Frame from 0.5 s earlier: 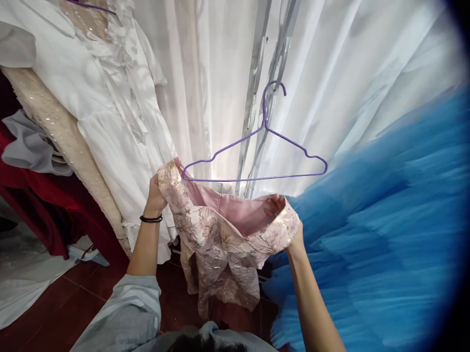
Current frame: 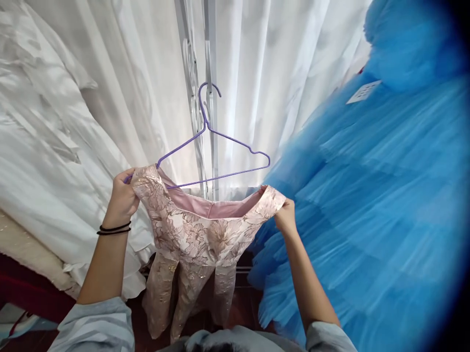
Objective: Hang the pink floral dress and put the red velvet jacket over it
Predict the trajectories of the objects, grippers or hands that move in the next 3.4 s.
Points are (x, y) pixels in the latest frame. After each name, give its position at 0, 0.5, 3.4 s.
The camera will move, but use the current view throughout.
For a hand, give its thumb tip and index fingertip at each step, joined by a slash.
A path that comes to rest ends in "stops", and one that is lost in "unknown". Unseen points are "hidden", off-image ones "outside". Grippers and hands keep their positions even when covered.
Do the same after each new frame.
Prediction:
pink floral dress: (202, 249) (217, 234) (205, 259)
left hand: (154, 181)/(143, 174) (149, 169)/(139, 169) unknown
right hand: (262, 198)/(261, 189) (262, 156)/(260, 150) (254, 293)/(248, 286)

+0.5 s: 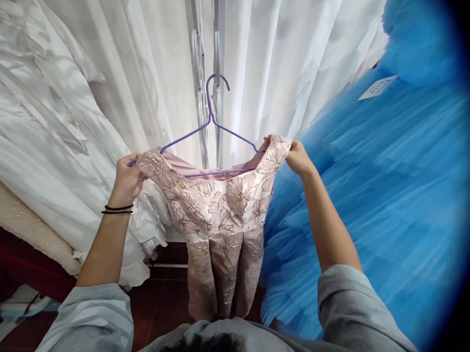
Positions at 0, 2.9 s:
pink floral dress: (222, 225) (210, 249)
right hand: (268, 152)/(266, 146) (254, 286)/(249, 279)

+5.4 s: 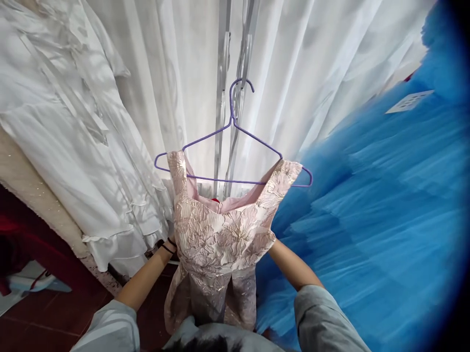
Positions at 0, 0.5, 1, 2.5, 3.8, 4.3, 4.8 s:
red velvet jacket: hidden hidden (166, 227) (224, 196) (218, 198) (216, 199) (221, 206)

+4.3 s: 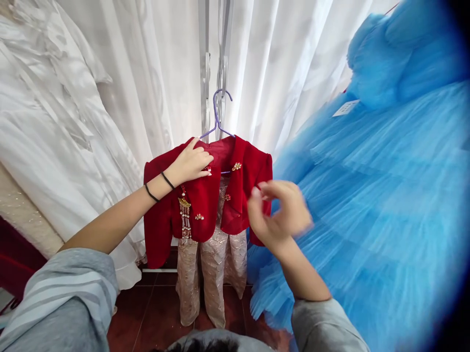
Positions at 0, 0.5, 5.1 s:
pink floral dress: (214, 244) (214, 244) (215, 227)
red velvet jacket: (208, 194) (213, 200) (217, 331)
left hand: (210, 167)/(208, 166) (212, 150)/(211, 153) (174, 152)/(169, 162)
right hand: (242, 184)/(245, 171) (221, 159)/(222, 163) (261, 154)/(259, 150)

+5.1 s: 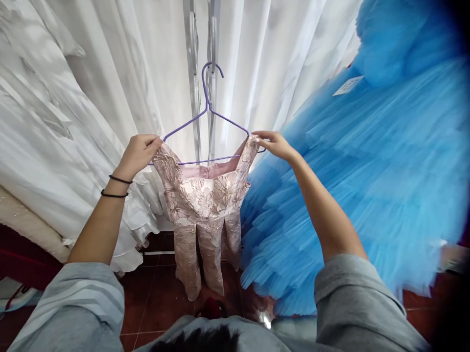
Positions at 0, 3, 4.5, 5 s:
pink floral dress: (207, 217) (205, 261) (228, 206) (214, 211)
right hand: (255, 139)/(253, 136) (247, 222)/(244, 222) (274, 134)/(273, 131) (262, 146)/(258, 144)

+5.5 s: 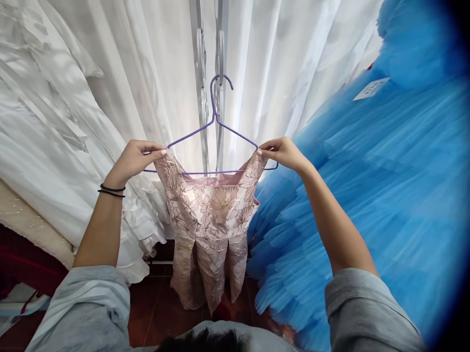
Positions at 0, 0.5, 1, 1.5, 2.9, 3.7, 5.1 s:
pink floral dress: (211, 230) (216, 221) (215, 225) (217, 229) (221, 239) (208, 227) (217, 224)
left hand: (167, 152)/(166, 152) (166, 140)/(164, 140) (179, 148)/(178, 142) (262, 155)/(254, 162) (244, 150)/(245, 154) (163, 151)/(163, 155) (215, 310)/(219, 292)
right hand: (258, 152)/(257, 152) (263, 137)/(261, 138) (260, 146)/(257, 146) (271, 154)/(270, 156) (283, 153)/(280, 151) (171, 149)/(172, 158) (218, 285)/(224, 293)

